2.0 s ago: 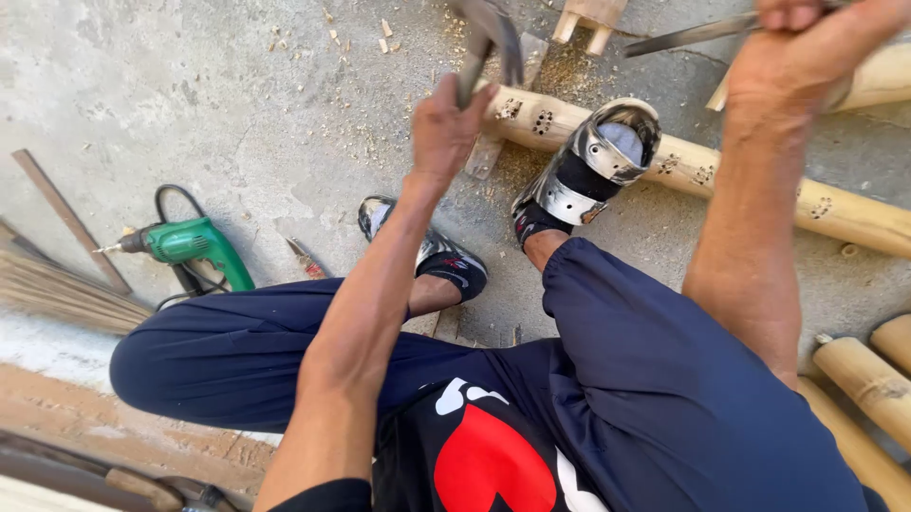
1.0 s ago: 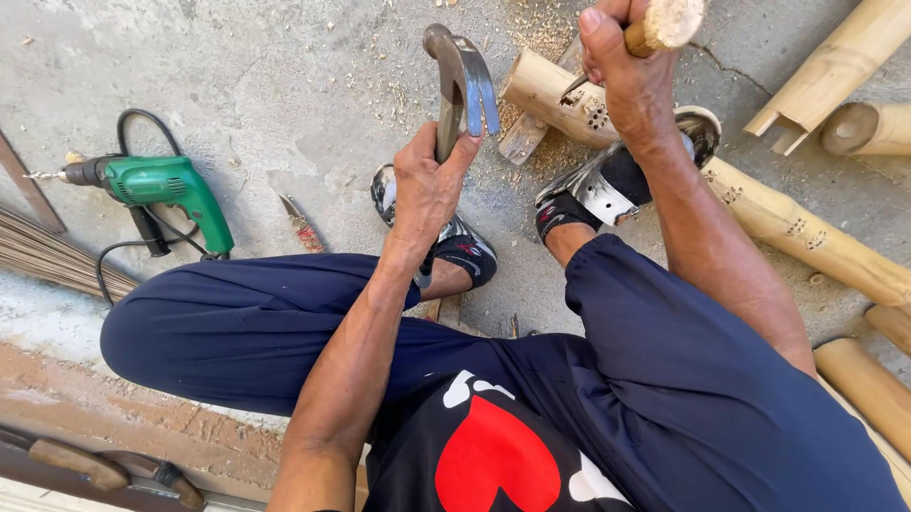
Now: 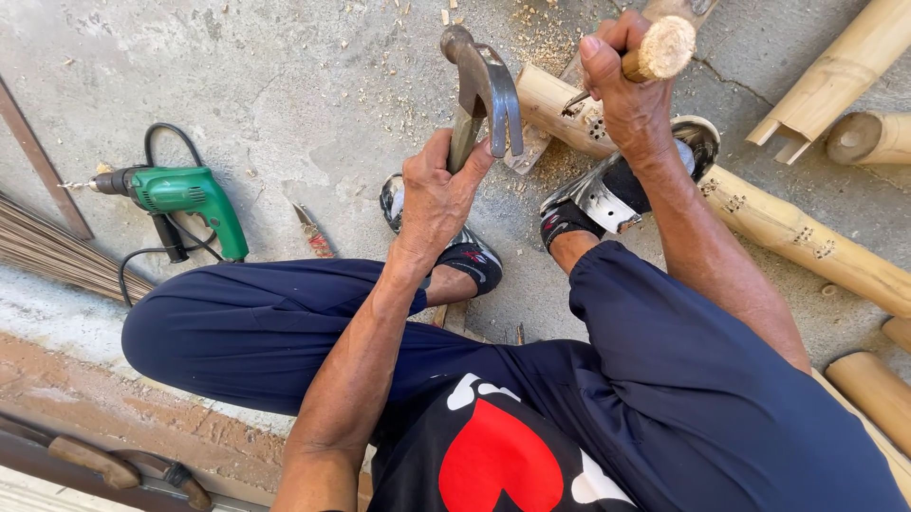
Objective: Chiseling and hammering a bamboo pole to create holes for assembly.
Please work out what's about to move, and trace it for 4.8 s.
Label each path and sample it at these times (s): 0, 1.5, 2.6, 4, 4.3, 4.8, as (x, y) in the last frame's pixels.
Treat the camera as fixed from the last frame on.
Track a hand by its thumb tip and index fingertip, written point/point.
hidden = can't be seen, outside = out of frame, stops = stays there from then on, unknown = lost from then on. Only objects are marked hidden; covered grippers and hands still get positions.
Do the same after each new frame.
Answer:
steel claw hammer: (468, 119) (463, 132) (496, 133) (716, 93) (575, 90) (549, 108)
wooden-handled chisel: (626, 68) (664, 21) (705, 59) (678, 58) (690, 47) (700, 65)
left hand: (493, 150)/(474, 165) (468, 156)/(456, 181) (498, 156)/(483, 178) (740, 130)/(711, 34) (588, 124)/(531, 142) (552, 125)/(514, 159)
right hand: (587, 43)/(600, 64) outside/(635, 21) (739, 14)/(705, 41) (629, 79)/(636, 62) (673, 20)/(648, 35) (703, 20)/(683, 44)

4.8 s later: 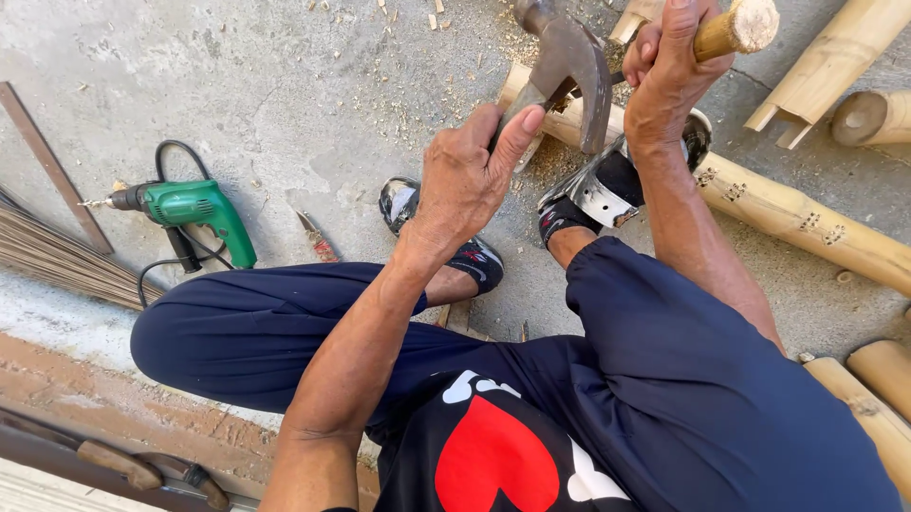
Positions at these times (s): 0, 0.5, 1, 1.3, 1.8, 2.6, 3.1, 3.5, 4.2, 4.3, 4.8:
steel claw hammer: (530, 102) (541, 100) (577, 97) (633, 87) (653, 100) (505, 130) (551, 126) (539, 129) (500, 116) (499, 119) (501, 131)
wooden-handled chisel: (686, 50) (682, 53) (682, 70) (671, 67) (652, 64) (609, 45) (596, 63) (605, 92) (655, 31) (643, 37) (649, 50)
left hand: (532, 120)/(501, 156) (547, 122)/(511, 159) (589, 114)/(540, 137) (646, 122)/(580, 114) (666, 121)/(625, 53) (507, 144)/(479, 177) (573, 152)/(514, 149) (548, 152)/(508, 156) (506, 138)/(481, 169) (502, 141)/(480, 168) (505, 150)/(484, 177)
right hand: (685, 5)/(668, 30) (674, 11)/(658, 42) (668, 33)/(650, 65) (640, 56)/(631, 55) (630, 89)/(624, 65) (560, 30)/(576, 50) (554, 50)/(558, 62) (552, 82)/(565, 91) outside/(636, 17) outside/(641, 17) (630, 15)/(625, 40)

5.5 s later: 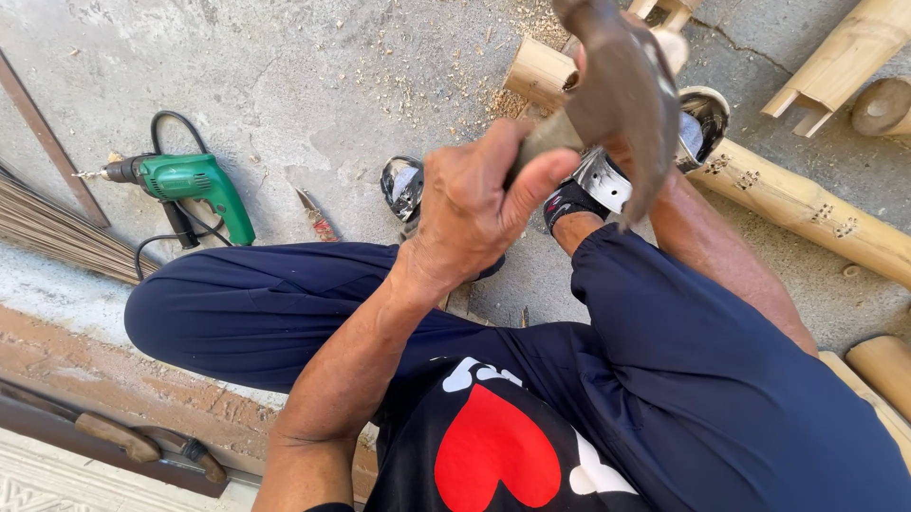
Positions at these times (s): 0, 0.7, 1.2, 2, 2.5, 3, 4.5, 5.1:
steel claw hammer: (552, 138) (528, 112) (533, 117) (604, 67) (579, 94) (551, 91) (684, 67) (573, 80)
wooden-handled chisel: (666, 54) (691, 27) (670, 36) (693, 14) outside (715, 37) hidden (706, 32)
left hand: (573, 165)/(530, 163) (534, 137)/(507, 160) (540, 139)/(508, 163) (622, 93)/(556, 96) (587, 117)/(536, 150) (554, 116)/(517, 153) (728, 97)/(658, 30) (580, 103)/(530, 141)
right hand: (582, 57)/(593, 51) outside/(672, 25) outside/(657, 30) (611, 62)/(601, 55) outside outside/(689, 36) (645, 72)/(622, 66) outside/(663, 37)

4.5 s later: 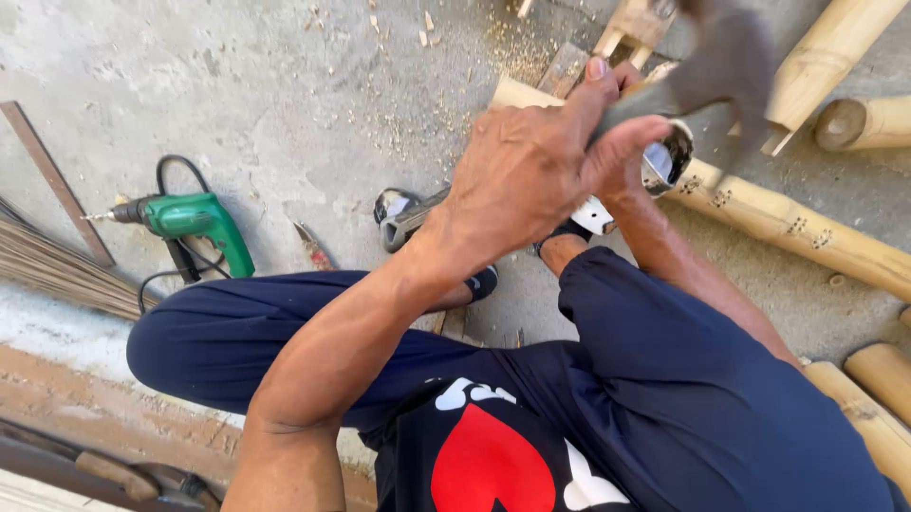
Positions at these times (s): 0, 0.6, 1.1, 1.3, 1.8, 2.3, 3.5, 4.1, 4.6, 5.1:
steel claw hammer: (633, 108) (545, 119) (552, 121) (584, 119) (578, 137) (532, 120) (542, 111) (534, 78) (574, 57) (618, 25)
wooden-handled chisel: hidden (668, 73) (659, 81) (694, 57) (655, 50) (621, 43) hidden (595, 85) (597, 84) (597, 76)
left hand: (669, 133)/(613, 77) (550, 139)/(511, 172) (557, 146)/(513, 182) (599, 145)/(549, 159) (593, 153)/(550, 133) (537, 139)/(503, 175) (558, 130)/(512, 153) (538, 98)/(507, 141) (583, 82)/(534, 113) (604, 35)/(606, 10)
right hand: (616, 109)/(597, 103) (646, 36)/(630, 78) (637, 56)/(620, 64) (622, 95)/(599, 78) (588, 139)/(572, 126) (571, 50)/(584, 60) (543, 75)/(543, 97) (625, 20)/(619, 27) (620, 51)/(626, 51) (615, 34)/(590, 67)

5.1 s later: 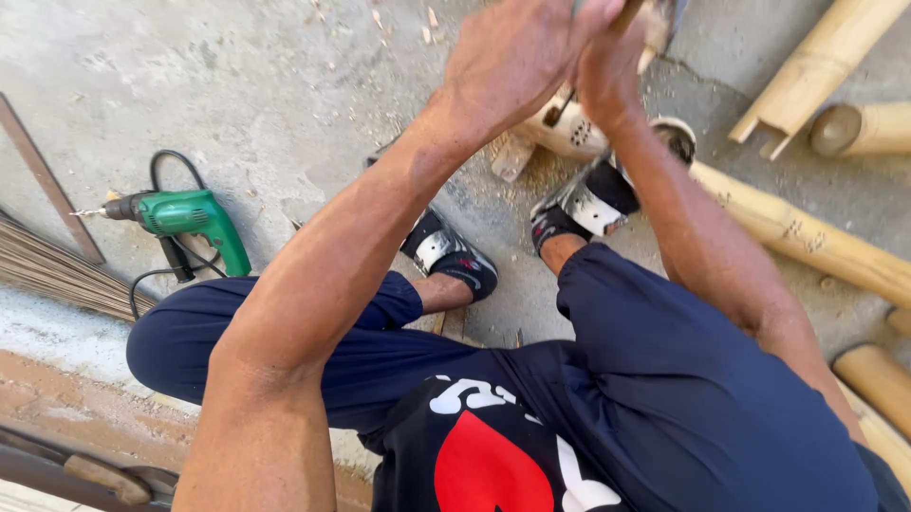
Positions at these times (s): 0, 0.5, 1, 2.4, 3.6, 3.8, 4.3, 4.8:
steel claw hammer: (612, 9) (496, 39) (463, 139) (477, 141) (634, 106) (695, 101) (502, 162) (484, 168)
wooden-handled chisel: (591, 60) (675, 29) (649, 83) (675, 111) (685, 69) (687, 62) (657, 108) (622, 61)
left hand: (597, 20)/outside (481, 71)/(478, 120) (453, 156)/(463, 193) (469, 156)/(470, 192) (651, 144)/(613, 93) (700, 158)/(643, 101) (503, 187)/(486, 206) (481, 191)/(475, 218)
right hand: (609, 15)/(583, 50) outside/(729, 4) (629, 47)/(633, 67) (671, 71)/(671, 94) (612, 98)/(606, 110) (606, 97)/(599, 110) (630, 89)/(634, 100) (569, 43)/(592, 78)

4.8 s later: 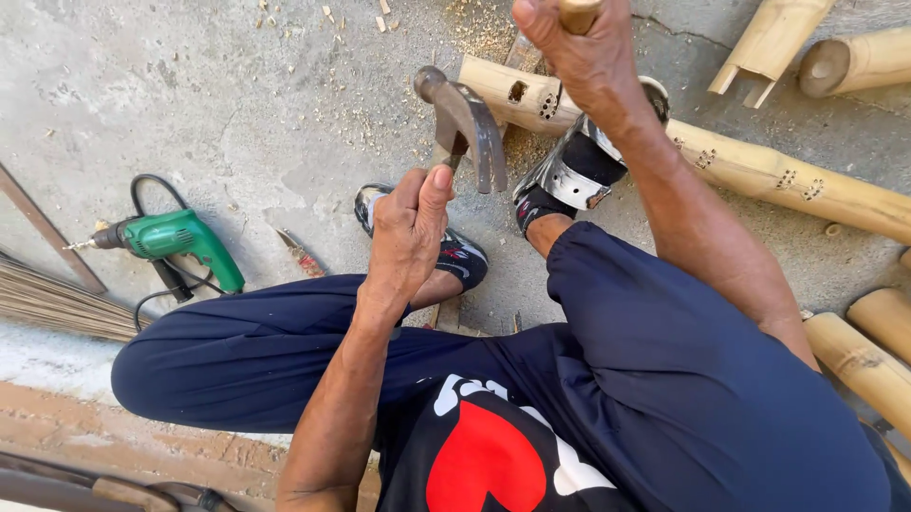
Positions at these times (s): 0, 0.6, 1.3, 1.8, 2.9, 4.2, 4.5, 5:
steel claw hammer: (448, 151) (447, 149) (468, 131) (463, 138) (523, 87) (384, 175) (396, 163) (410, 154)
wooden-handled chisel: (575, 26) (568, 34) (575, 33) (576, 34) hidden (539, 57) (539, 57) outside
left hand: (447, 174)/(447, 204) (444, 175)/(448, 204) (465, 150)/(452, 191) (459, 158)/(447, 195) (538, 116)/(490, 134) (382, 191)/(401, 222) (393, 177)/(416, 205) (410, 163)/(430, 194)
right hand: (519, 14)/(549, 48) (518, 29)/(535, 38) (523, 22)/(536, 46) (524, 22)/(539, 46) (516, 64)/(519, 56) unknown

